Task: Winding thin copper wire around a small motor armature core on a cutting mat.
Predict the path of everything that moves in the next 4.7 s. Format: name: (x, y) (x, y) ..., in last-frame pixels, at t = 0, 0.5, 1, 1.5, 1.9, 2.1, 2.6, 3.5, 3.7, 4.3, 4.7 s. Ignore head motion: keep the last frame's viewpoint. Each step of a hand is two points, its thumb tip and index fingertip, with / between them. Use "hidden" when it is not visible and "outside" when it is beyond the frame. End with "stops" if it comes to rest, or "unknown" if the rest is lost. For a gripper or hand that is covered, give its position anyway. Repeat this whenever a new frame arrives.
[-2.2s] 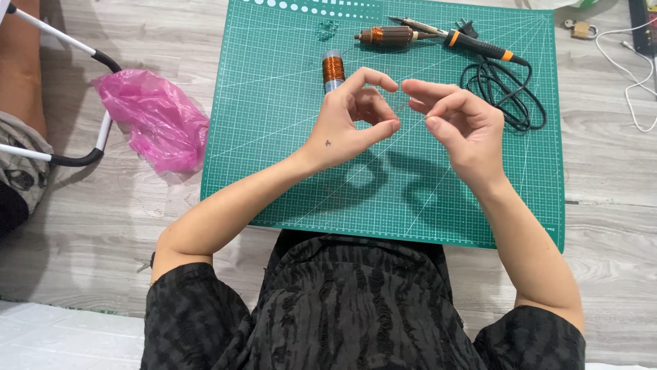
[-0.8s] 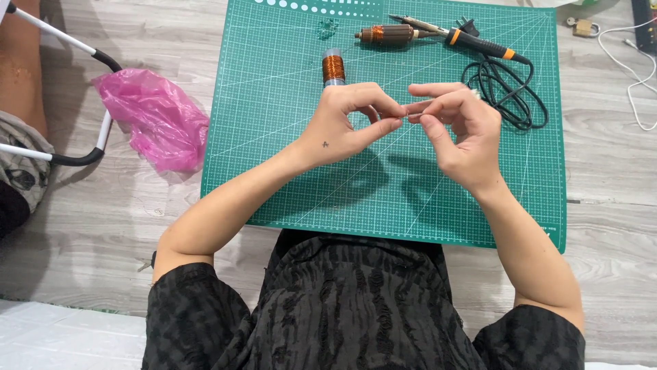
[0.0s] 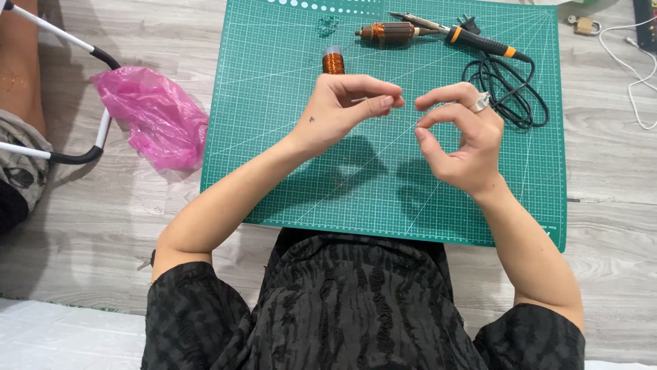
left hand: (389, 99)/(403, 89) (382, 92)/(372, 34) (394, 119)/(391, 47) (386, 109)/(400, 106) (390, 113)/(385, 109) (391, 113)/(386, 108) (386, 105)/(393, 100) (396, 104)/(398, 101) (386, 96)/(384, 88) (388, 106)/(387, 91) (388, 108)/(374, 100)
right hand: (419, 121)/(420, 128) (412, 144)/(416, 144) (432, 114)/(437, 112) (425, 121)/(431, 118) (421, 125)/(426, 123) (413, 123)/(415, 119) (411, 125)/(415, 122) (419, 115)/(413, 119) (419, 121)/(418, 120) (414, 123)/(414, 124) (426, 116)/(438, 100)

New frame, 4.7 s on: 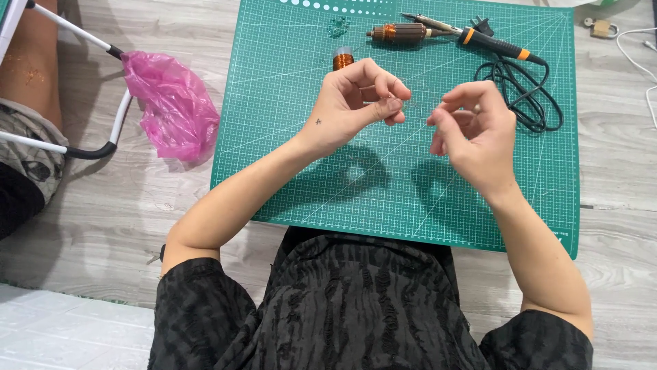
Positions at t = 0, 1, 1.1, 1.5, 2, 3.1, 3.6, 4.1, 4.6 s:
thin copper wire strand: (411, 103) (409, 100) (409, 100) (398, 90) (406, 104) (416, 115) (421, 123) (411, 123) (409, 112)
left hand: (398, 107)/(384, 99) (392, 97)/(382, 93) (389, 94)/(381, 88) (391, 95)/(384, 67) (395, 105)/(390, 63) (405, 127)/(406, 87) (411, 128)/(409, 118) (401, 115)/(411, 112) (389, 107)/(400, 97)
right hand: (437, 116)/(449, 99) (455, 103)/(451, 99) (444, 116)/(444, 118) (419, 133)/(420, 130) (419, 132)/(422, 125) (417, 122)/(434, 128) (439, 126)/(437, 119) (414, 133)/(418, 137) (416, 136)/(415, 131)

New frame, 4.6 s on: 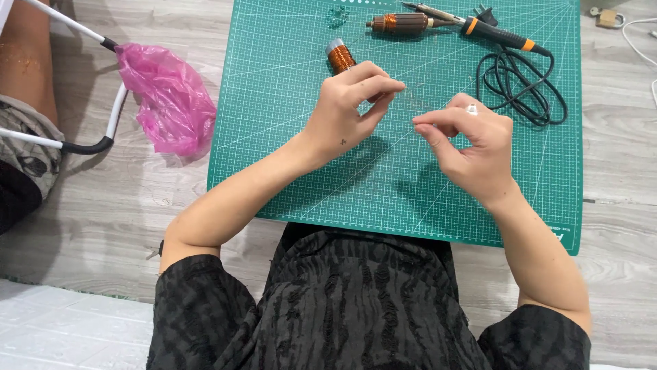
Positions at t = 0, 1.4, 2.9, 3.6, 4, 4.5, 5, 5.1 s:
thin copper wire strand: (412, 103) (422, 105) (409, 104) (419, 114) (416, 118) (414, 124) (414, 91) (415, 91)
left hand: (391, 98)/(402, 88) (413, 115)/(394, 128) (391, 91)/(394, 96) (405, 98)/(401, 97) (410, 117)/(413, 103) (404, 115)/(399, 119) (391, 86)/(392, 89) (393, 84)/(394, 85)
right hand: (419, 128)/(418, 123) (445, 106)/(443, 102) (444, 133)/(437, 133) (444, 124)/(444, 124) (452, 121)/(452, 124) (467, 160)/(463, 163) (554, 112)/(545, 131) (561, 84)/(527, 115)

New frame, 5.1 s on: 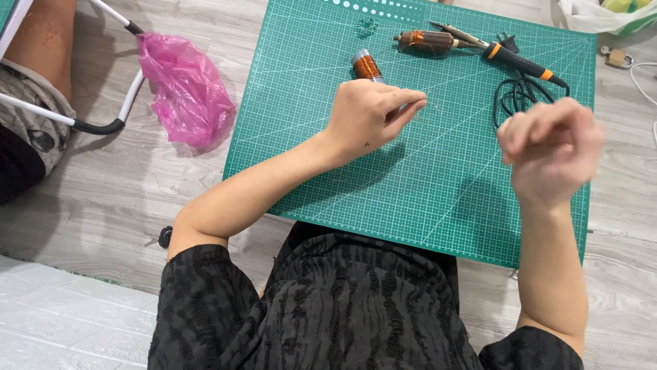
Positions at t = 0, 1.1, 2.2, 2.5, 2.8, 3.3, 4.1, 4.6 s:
thin copper wire strand: (439, 108) (444, 116) (433, 131) (451, 132) (452, 129) (432, 122) (442, 148) (443, 129)
left hand: (419, 99)/(420, 100) (413, 102)/(414, 105) (425, 119)/(431, 118) (418, 102)/(420, 108) (414, 94)/(410, 101) (413, 96)/(407, 105) (412, 99)/(406, 109) (415, 104)/(410, 114)
right hand: (579, 116)/(544, 141) (576, 161)/(562, 179) (437, 143)/(437, 151) (483, 163)/(485, 166) (524, 198)/(527, 199) (509, 122)/(486, 156) (481, 198)/(487, 200) (543, 119)/(502, 157)

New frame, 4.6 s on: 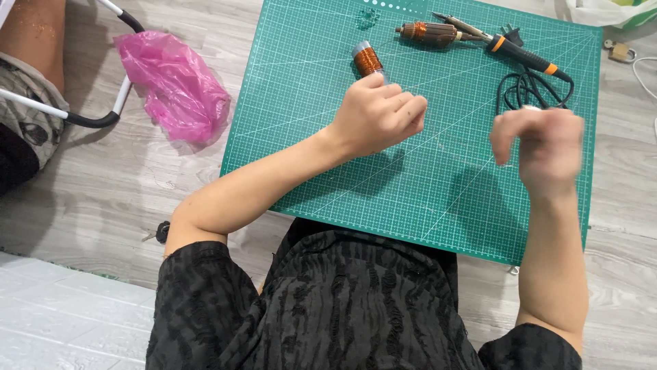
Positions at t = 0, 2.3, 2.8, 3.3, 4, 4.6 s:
thin copper wire strand: (447, 123) (459, 110) (445, 102) (431, 81) (435, 103) (436, 99)
left hand: (418, 98)/(412, 108) (396, 85)/(392, 86) (397, 68)/(377, 84) (393, 73)/(412, 87) (402, 97)/(424, 97) (404, 86)/(414, 86)

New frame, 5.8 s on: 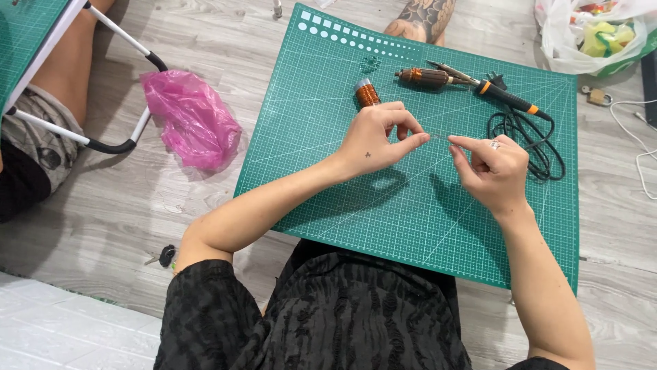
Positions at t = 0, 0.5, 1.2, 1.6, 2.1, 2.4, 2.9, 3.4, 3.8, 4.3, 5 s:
thin copper wire strand: (438, 137) (439, 139) (440, 137) (442, 137) (439, 137) (437, 140) (436, 141) (434, 129) (431, 117) (433, 121) (440, 136)
left hand: (423, 136)/(420, 137) (417, 150)/(414, 152) (416, 150)/(413, 153) (425, 147)/(421, 148) (426, 140)/(428, 132) (424, 139)/(422, 139) (423, 137)/(421, 140) (424, 124)/(426, 124) (415, 105)/(420, 104) (405, 101)/(414, 113) (431, 153)/(429, 140)
right hand: (454, 143)/(453, 138) (459, 140)/(456, 137) (463, 139)/(460, 136) (458, 143)/(454, 137) (455, 144)/(451, 139) (454, 146)/(449, 142) (452, 147)/(446, 145) (449, 149)/(444, 139) (458, 147)/(456, 135) (451, 151)/(468, 148) (454, 145)/(453, 121)

